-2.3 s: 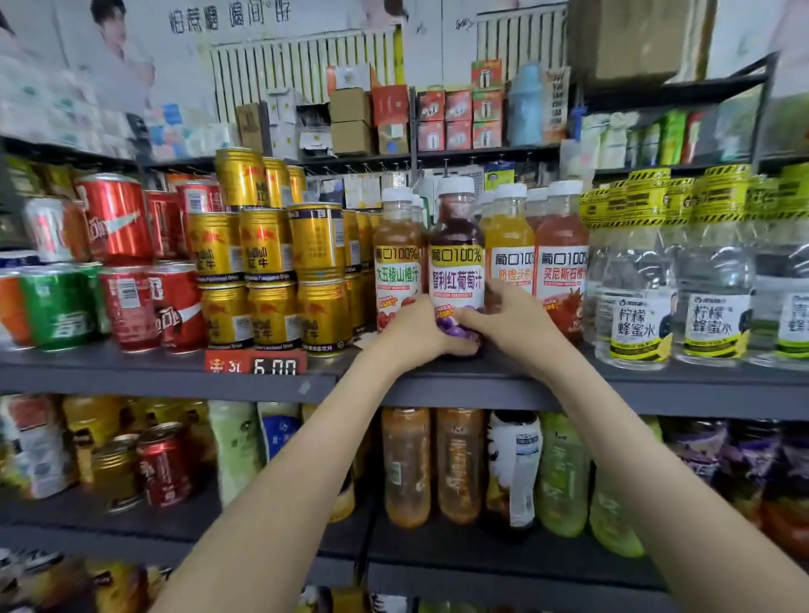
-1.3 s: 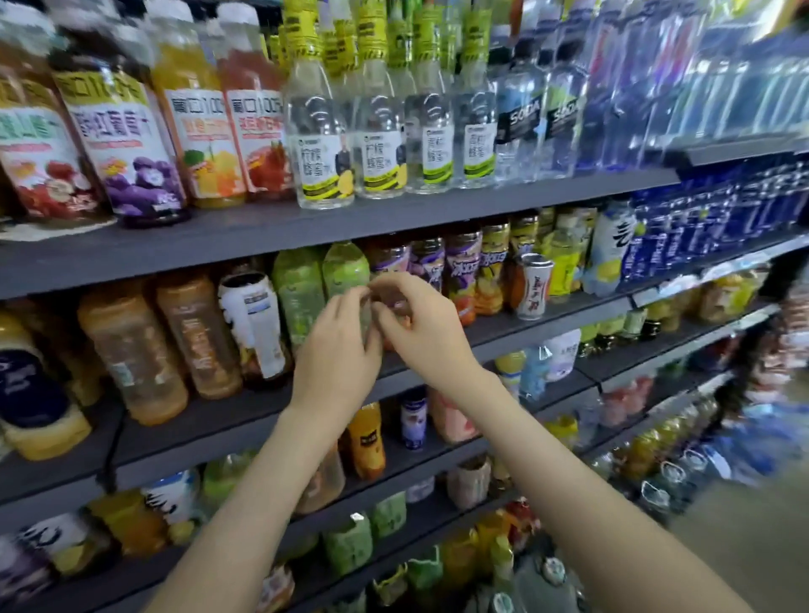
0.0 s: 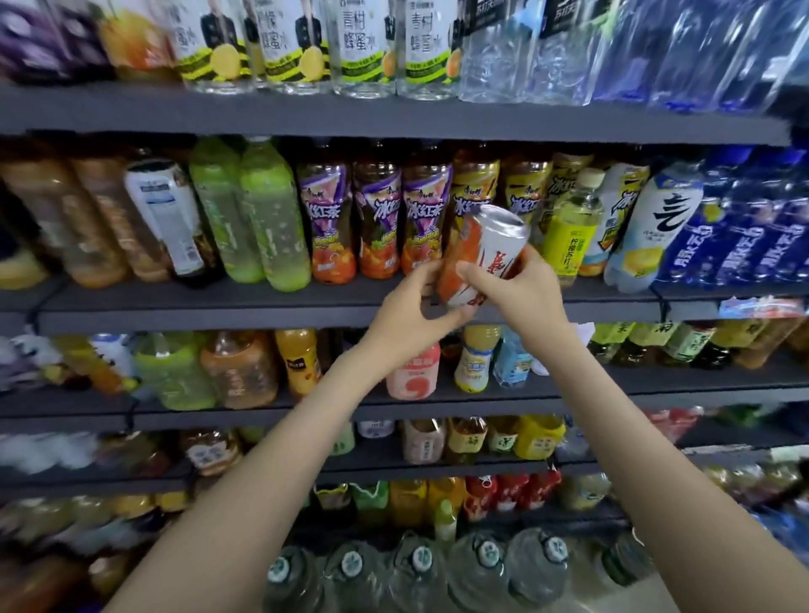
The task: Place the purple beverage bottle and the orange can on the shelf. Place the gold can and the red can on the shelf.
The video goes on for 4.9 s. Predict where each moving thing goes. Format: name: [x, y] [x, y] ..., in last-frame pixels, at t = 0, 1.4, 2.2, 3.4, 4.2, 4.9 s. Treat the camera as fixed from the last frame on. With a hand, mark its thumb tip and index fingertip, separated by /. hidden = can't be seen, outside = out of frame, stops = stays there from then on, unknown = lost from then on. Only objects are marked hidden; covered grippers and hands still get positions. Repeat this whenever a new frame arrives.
orange and white can: [482, 257] outside outside outside stops
left hand: [471, 307]/[449, 262] outside outside outside outside outside
right hand: [454, 263]/[482, 252] outside outside outside outside outside

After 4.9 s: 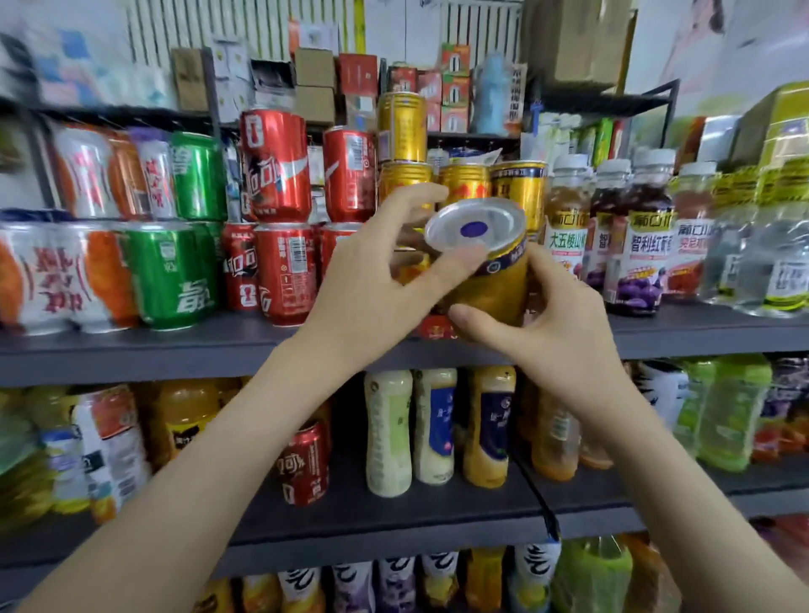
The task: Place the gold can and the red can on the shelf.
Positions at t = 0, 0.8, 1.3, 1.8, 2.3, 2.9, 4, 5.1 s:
gold Red Bull can: [478, 262] [469, 115] [464, 123] [455, 84] [416, 44] [406, 111] [394, 58] [415, 117]
left hand: [481, 242]/[454, 193] [423, 177]/[397, 157] [425, 181]/[396, 159] [387, 71]/[396, 110] [411, 62]/[407, 68] [415, 149]/[403, 145] [403, 40]/[380, 44] [394, 154]/[391, 135]
right hand: [445, 308]/[477, 250] [440, 112]/[464, 120] [432, 125]/[465, 124] [438, 120]/[468, 44] [440, 48]/[429, 39] [376, 122]/[398, 117] [417, 50]/outside [380, 146]/[418, 126]

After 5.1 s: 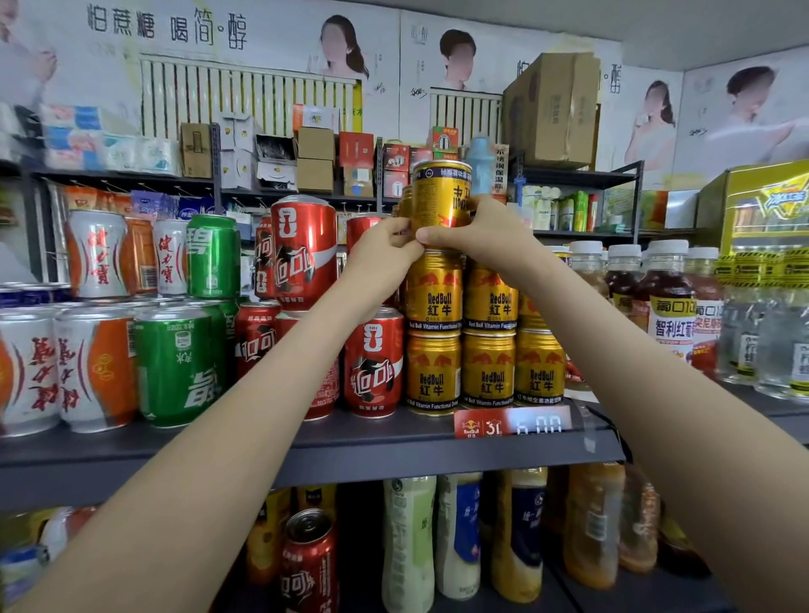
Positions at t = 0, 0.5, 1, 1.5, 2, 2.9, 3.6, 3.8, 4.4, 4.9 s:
red cola can: [308, 562] [308, 562] [308, 562] [308, 562] [308, 562] outside [251, 386] [242, 379] [240, 369] [243, 362]
left hand: [422, 240]/[416, 220] [423, 244]/[416, 220] [422, 249]/[409, 230] [414, 274]/[399, 241] [388, 545]/[387, 510] [294, 607]/[212, 549] [282, 442]/[236, 368] [285, 387]/[244, 370] [251, 390]/[201, 317] [257, 384]/[211, 328]
right hand: [411, 233]/[443, 211] [407, 232]/[441, 213] [409, 232]/[451, 206] [427, 245]/[479, 187] [440, 529]/[458, 488] outside [231, 406]/[263, 349] [261, 368]/[291, 332] [303, 407]/[321, 385] [291, 420]/[302, 404]

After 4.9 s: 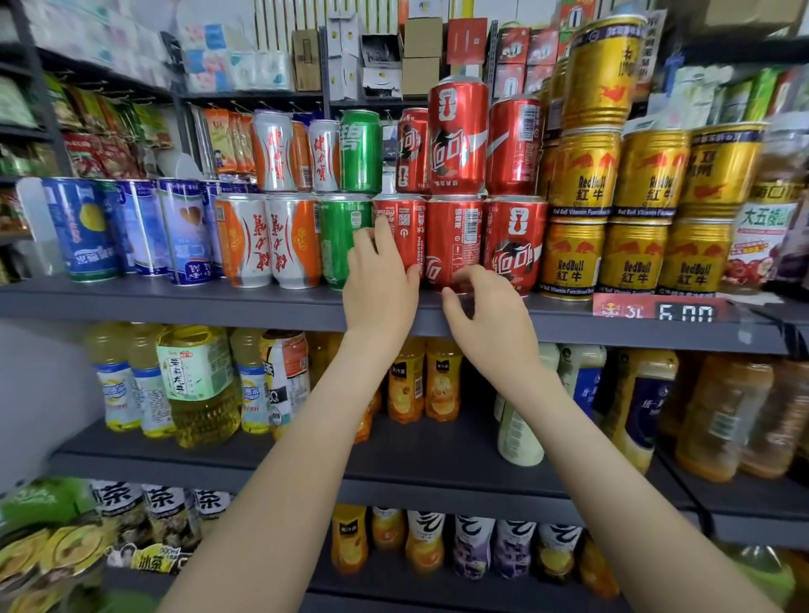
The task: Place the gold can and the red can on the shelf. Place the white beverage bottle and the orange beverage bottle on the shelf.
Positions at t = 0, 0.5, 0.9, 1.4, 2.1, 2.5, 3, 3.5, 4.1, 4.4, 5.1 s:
left hand: [415, 257]/[380, 208] [678, 295]/[663, 252] outside outside outside outside outside outside outside outside outside
right hand: [445, 287]/[451, 277] [705, 279]/[705, 258] outside outside outside outside outside outside outside outside outside

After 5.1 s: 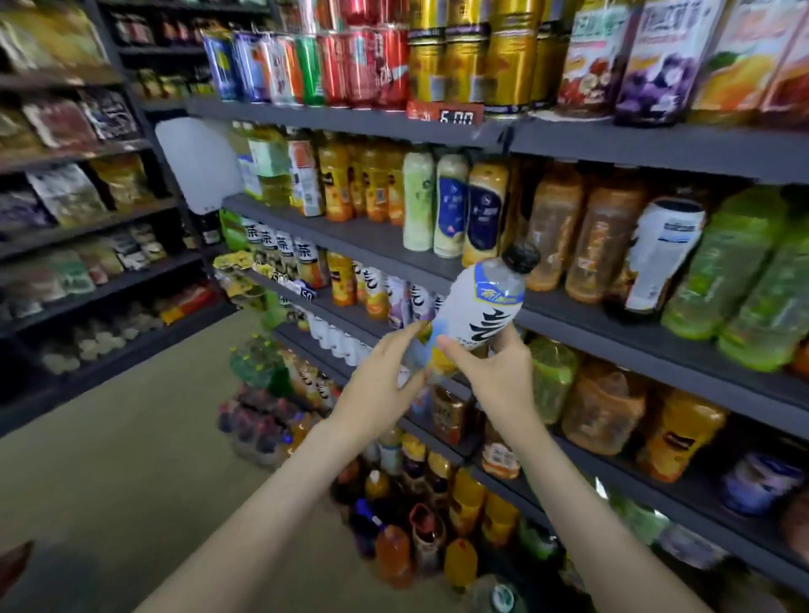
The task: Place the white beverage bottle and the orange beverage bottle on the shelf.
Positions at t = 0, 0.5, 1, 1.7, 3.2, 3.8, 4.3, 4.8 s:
white bottle with blue lemon label: [480, 310] [390, 241] [395, 299] [494, 379] [464, 332] stops
orange juice bottle: hidden hidden hidden [486, 324] [343, 301] [274, 277] [261, 275] [255, 250]
left hand: [429, 364]/[425, 313] [375, 274]/[371, 243] [377, 332]/[396, 304] [487, 349]/[467, 322] [329, 333]/[334, 316] [262, 299]/[269, 289] [246, 286]/[262, 277] [241, 270]/[261, 253]
right hand: [440, 343]/[463, 309] [369, 265]/[388, 237] [371, 315]/[397, 302] [475, 381]/[496, 377] [313, 312]/[340, 306] [250, 275]/[280, 282] [249, 273]/[264, 273] [240, 258]/[257, 247]

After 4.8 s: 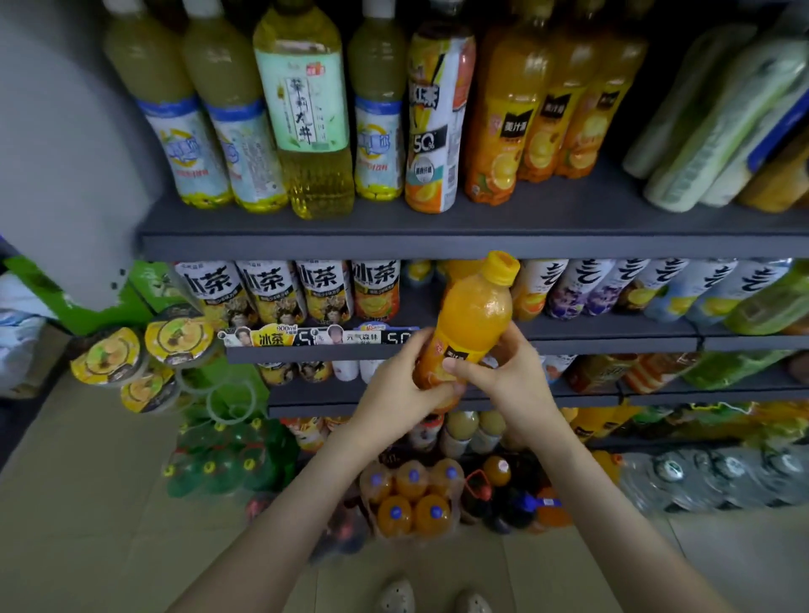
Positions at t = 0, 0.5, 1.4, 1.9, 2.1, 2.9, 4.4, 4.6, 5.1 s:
orange juice bottle: [465, 329] [576, 171] [552, 129] [516, 169] stops
white bottle with blue lemon label: [740, 289] [740, 289] [740, 289] [740, 289] [740, 289] [741, 280] [765, 315] [756, 312] [680, 320]
dark drink bottle with white label: [648, 284] [648, 284] [648, 284] [648, 284] [648, 284] [648, 284] [670, 281] [667, 278] [684, 276]
left hand: [467, 382]/[446, 326] [428, 253]/[413, 211] [472, 219]/[457, 182] [597, 338]/[597, 313] [638, 338]/[633, 315] [653, 312]/[635, 295] [661, 305]/[630, 292] [661, 303]/[626, 289] [546, 321]/[522, 312]
right hand: [444, 361]/[464, 321] [540, 193]/[582, 162] [558, 164]/[580, 131] [668, 316]/[684, 302] [722, 332]/[735, 326] [708, 288]/[763, 287] [721, 325]/[741, 317] [711, 324]/[739, 317] [644, 341]/[667, 322]

